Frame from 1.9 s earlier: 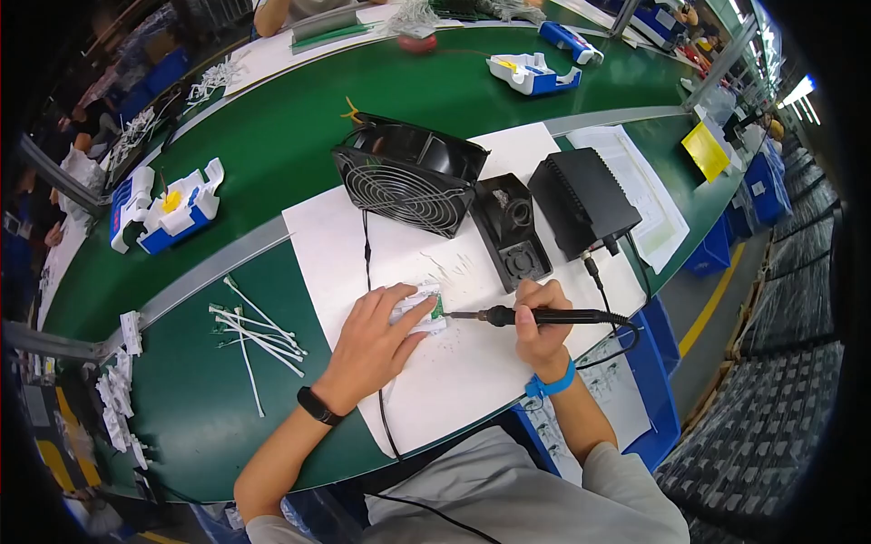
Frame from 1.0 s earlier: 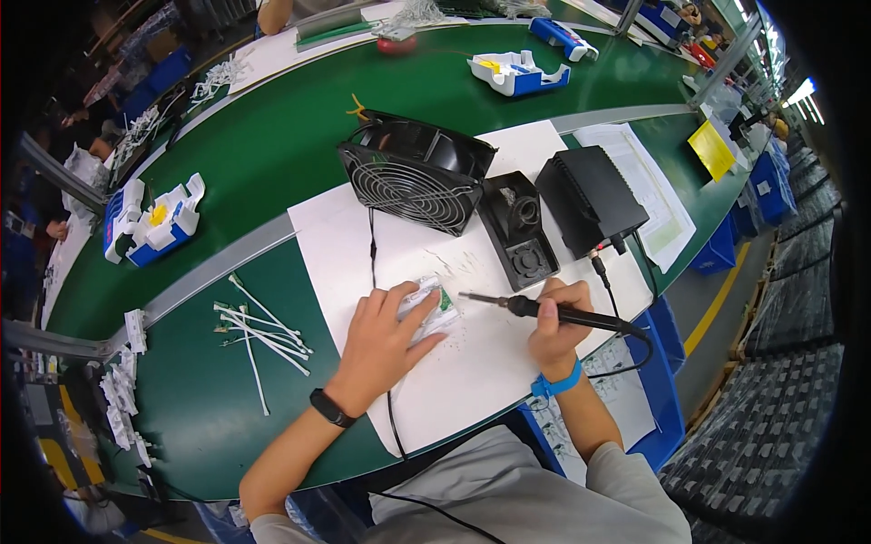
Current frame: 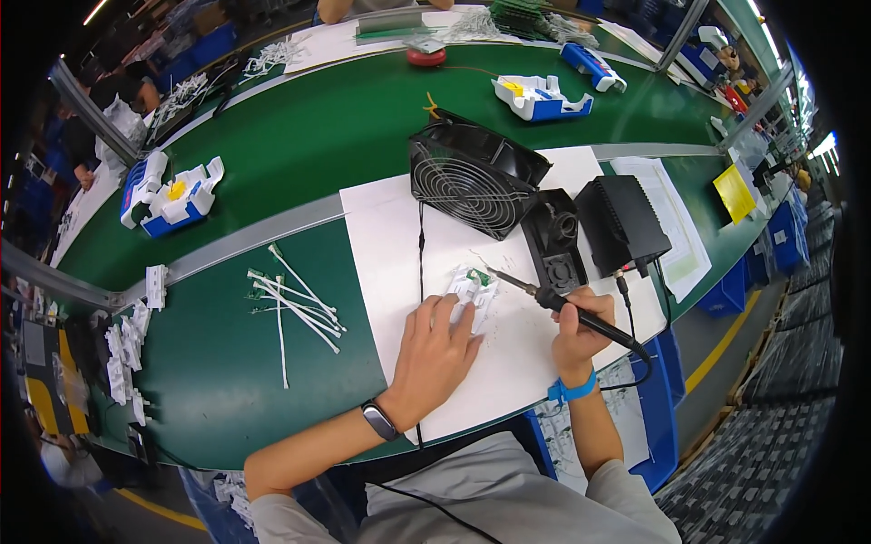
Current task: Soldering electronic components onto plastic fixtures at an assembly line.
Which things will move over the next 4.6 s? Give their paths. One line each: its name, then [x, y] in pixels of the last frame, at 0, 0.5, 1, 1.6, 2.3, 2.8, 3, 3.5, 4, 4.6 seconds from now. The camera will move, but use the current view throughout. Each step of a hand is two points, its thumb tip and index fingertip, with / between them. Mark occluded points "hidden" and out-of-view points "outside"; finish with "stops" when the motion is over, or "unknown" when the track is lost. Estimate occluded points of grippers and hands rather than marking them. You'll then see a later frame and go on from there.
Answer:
black soldering iron: [565, 306] [538, 308] [537, 307] [556, 310] [552, 311] [626, 300] [624, 254] [587, 227] [570, 230] [572, 219]
white plastic fixture with circuit board and wire: [470, 295] [468, 299] [469, 297] [469, 299] [467, 295] [468, 295] [467, 295] [470, 291] [467, 306] [206, 348]
left hand: [473, 341]/[473, 308] [476, 349]/[468, 305] [476, 350]/[469, 306] [475, 351]/[468, 306] [475, 351]/[467, 305] [475, 350]/[467, 306] [476, 349]/[466, 305] [482, 340]/[468, 301] [462, 336]/[460, 318] [192, 320]/[174, 316]
right hand: [562, 300]/[574, 300] [528, 303]/[541, 301] [529, 299]/[541, 304] [554, 301]/[566, 306] [548, 301]/[562, 308] [638, 286]/[634, 302] [629, 242]/[629, 253] [577, 216]/[580, 214] [568, 257]/[585, 232] [300, 262]/[314, 255]

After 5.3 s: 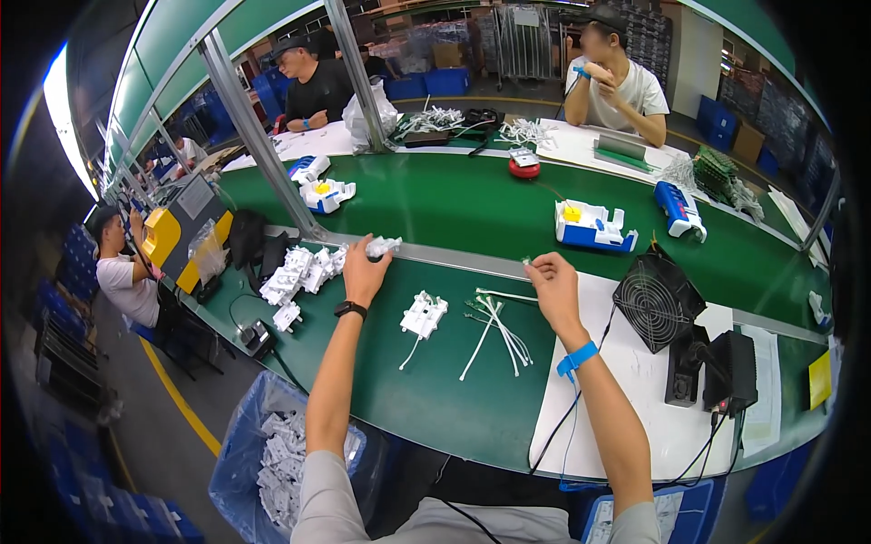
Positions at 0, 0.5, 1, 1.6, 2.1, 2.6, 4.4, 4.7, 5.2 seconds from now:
white plastic fixture: [382, 248] [454, 263] [463, 273] [473, 292] [473, 307] [472, 309] [448, 295] [520, 327] [599, 380]
white wire with small green circuit board: [539, 269] [518, 274] [535, 278] [511, 278] [501, 290] [500, 292] [509, 303] hidden hidden
left hand: [388, 251]/[370, 236] [428, 256]/[456, 258] [441, 264]/[470, 269] [489, 288]/[488, 281] [483, 300]/[480, 291] [479, 297]/[475, 287] [454, 283]/[450, 275] [535, 319]/[519, 280] [597, 393]/[610, 350]
right hand: [524, 269]/[531, 268] [494, 267]/[500, 264] [499, 268]/[502, 261] [493, 279]/[497, 277] [487, 289]/[491, 288] [489, 290]/[488, 289] [461, 332]/[463, 319] [538, 309]/[539, 305] [612, 376]/[608, 375]

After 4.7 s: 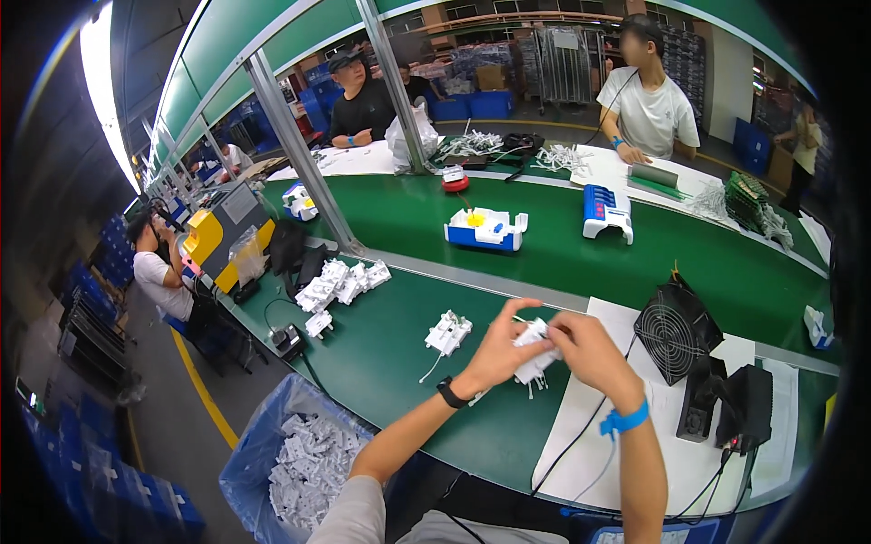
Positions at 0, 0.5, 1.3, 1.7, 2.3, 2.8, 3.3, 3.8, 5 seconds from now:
black soldering iron: [717, 386] [717, 386] [724, 403] [727, 403] [673, 435] [671, 433] [670, 434] [674, 441] [684, 438]
white plastic fixture: [535, 351] [611, 409] [622, 409] [622, 407] [612, 405] [611, 408] [612, 407] [610, 406] [626, 408]
left hand: [549, 344]/[538, 305] [606, 422]/[622, 379] [611, 430]/[631, 406] [609, 429]/[631, 405] [595, 422]/[617, 408] [595, 423]/[617, 409] [596, 421]/[617, 408] [592, 419]/[615, 408] [615, 431]/[626, 406]
right hand: [552, 334]/[555, 330] [624, 407]/[620, 405] [715, 394]/[724, 392] [726, 401]/[726, 401] [671, 428]/[677, 433] [669, 424]/[673, 432] [668, 424]/[673, 432] [672, 429]/[677, 438] [682, 432]/[687, 434]

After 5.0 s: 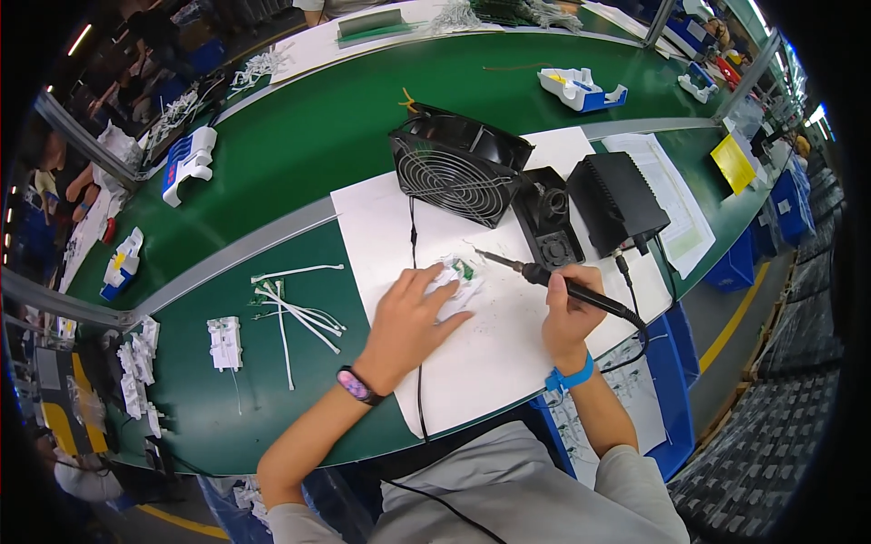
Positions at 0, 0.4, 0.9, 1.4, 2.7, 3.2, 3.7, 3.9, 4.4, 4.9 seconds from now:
black soldering iron: [555, 280] [541, 290] [531, 291] [532, 287] [549, 286] [603, 280] [580, 205] [576, 195] [555, 209] [555, 209]
white plastic fixture: [456, 284] [469, 288] [470, 288] [472, 286] [471, 288] [473, 288] [486, 278] [479, 276] [172, 360] [200, 366]
left hand: [462, 315]/[454, 283] [478, 324]/[469, 286] [481, 323]/[467, 287] [483, 323]/[468, 287] [481, 323]/[469, 287] [480, 324]/[468, 287] [493, 315]/[476, 278] [484, 316]/[469, 279] [195, 366]/[165, 353] [186, 371]/[161, 356]
right hand: [547, 274]/[556, 271] [534, 278]/[544, 283] [523, 279]/[535, 284] [526, 276]/[540, 282] [553, 269]/[562, 283] [613, 259]/[611, 273] [573, 190]/[577, 193] [564, 189]/[569, 185] [507, 310]/[496, 300] [273, 306]/[268, 298]

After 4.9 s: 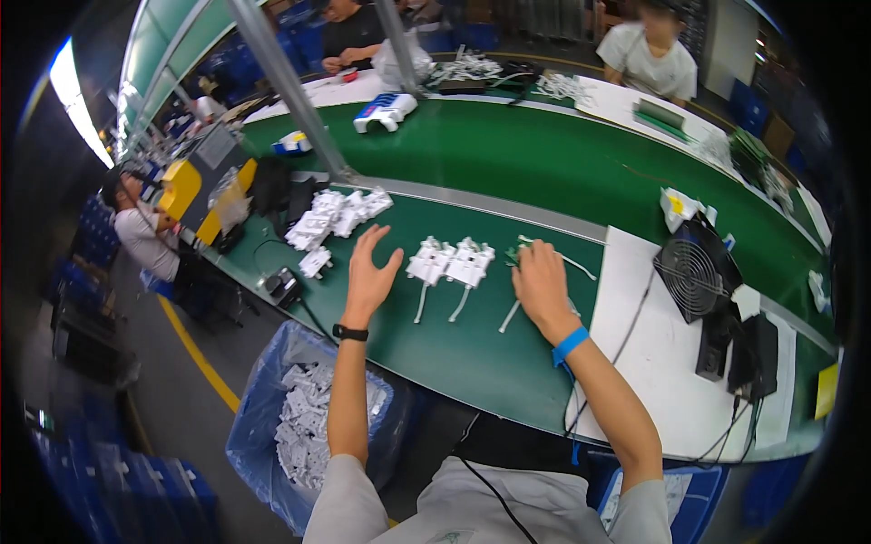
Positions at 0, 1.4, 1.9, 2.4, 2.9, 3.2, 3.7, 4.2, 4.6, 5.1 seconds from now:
black soldering iron: [732, 326] [732, 326] [732, 326] [732, 326] [732, 326] [732, 326] [732, 326] [732, 326] [736, 338] [741, 347]
white plastic fixture: [377, 201] [477, 321] [493, 305] [498, 314] [494, 321] [495, 326] [519, 270] [607, 331] [633, 372] [639, 364]
white wire with small green circuit board: hidden [517, 301] [547, 303] [535, 306] [550, 334] [547, 340] [566, 257] hidden hidden hidden
left hand: [396, 256]/[383, 228] [482, 286]/[488, 278] [508, 289]/[505, 269] [513, 308]/[517, 276] [508, 313]/[519, 279] [508, 321]/[519, 282] [522, 245]/[522, 234] [624, 334]/[623, 308] [645, 376]/[653, 353] [647, 367]/[658, 344]
right hand: [520, 268]/[523, 260] [503, 304]/[503, 300] [529, 281]/[531, 282] [523, 292]/[527, 288] [519, 301]/[522, 306] [519, 309]/[522, 311] [545, 281]/[543, 268] [668, 365]/[674, 362] [721, 329]/[729, 331] [728, 332]/[731, 334]

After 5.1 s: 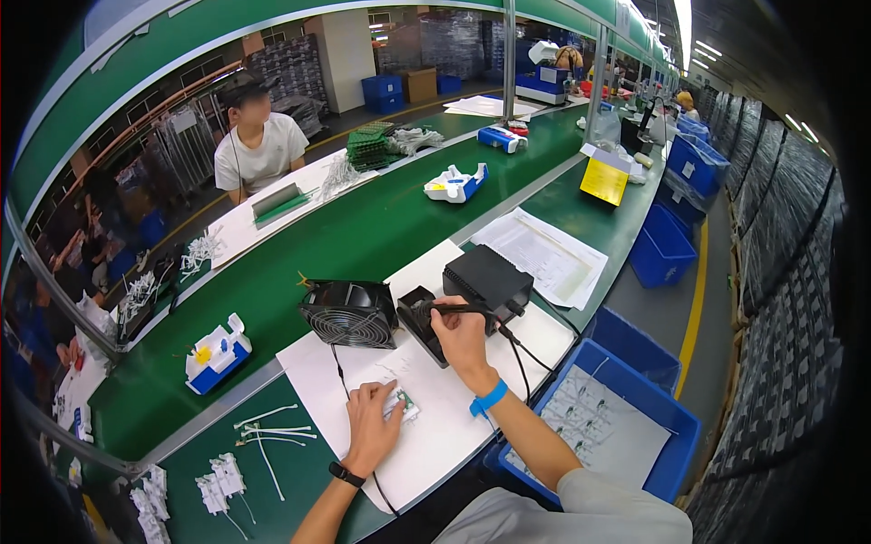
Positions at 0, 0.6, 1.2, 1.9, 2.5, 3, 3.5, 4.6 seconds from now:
black soldering iron: [452, 307] [458, 356] [450, 375] [449, 371] [452, 377] [447, 382] [446, 382] [437, 378]
left hand: [402, 406]/[392, 384] [408, 428]/[387, 397] [406, 429]/[398, 408] [408, 429]/[397, 407] [400, 428]/[392, 404] [399, 429]/[391, 404] [399, 429]/[391, 404] [402, 429]/[383, 406]
right hand: [432, 310]/[438, 306] [455, 349]/[458, 349] [446, 368]/[452, 369] [444, 363]/[450, 367] [448, 368]/[457, 371] [439, 378]/[450, 380] [439, 377]/[451, 379] [430, 375]/[442, 372]

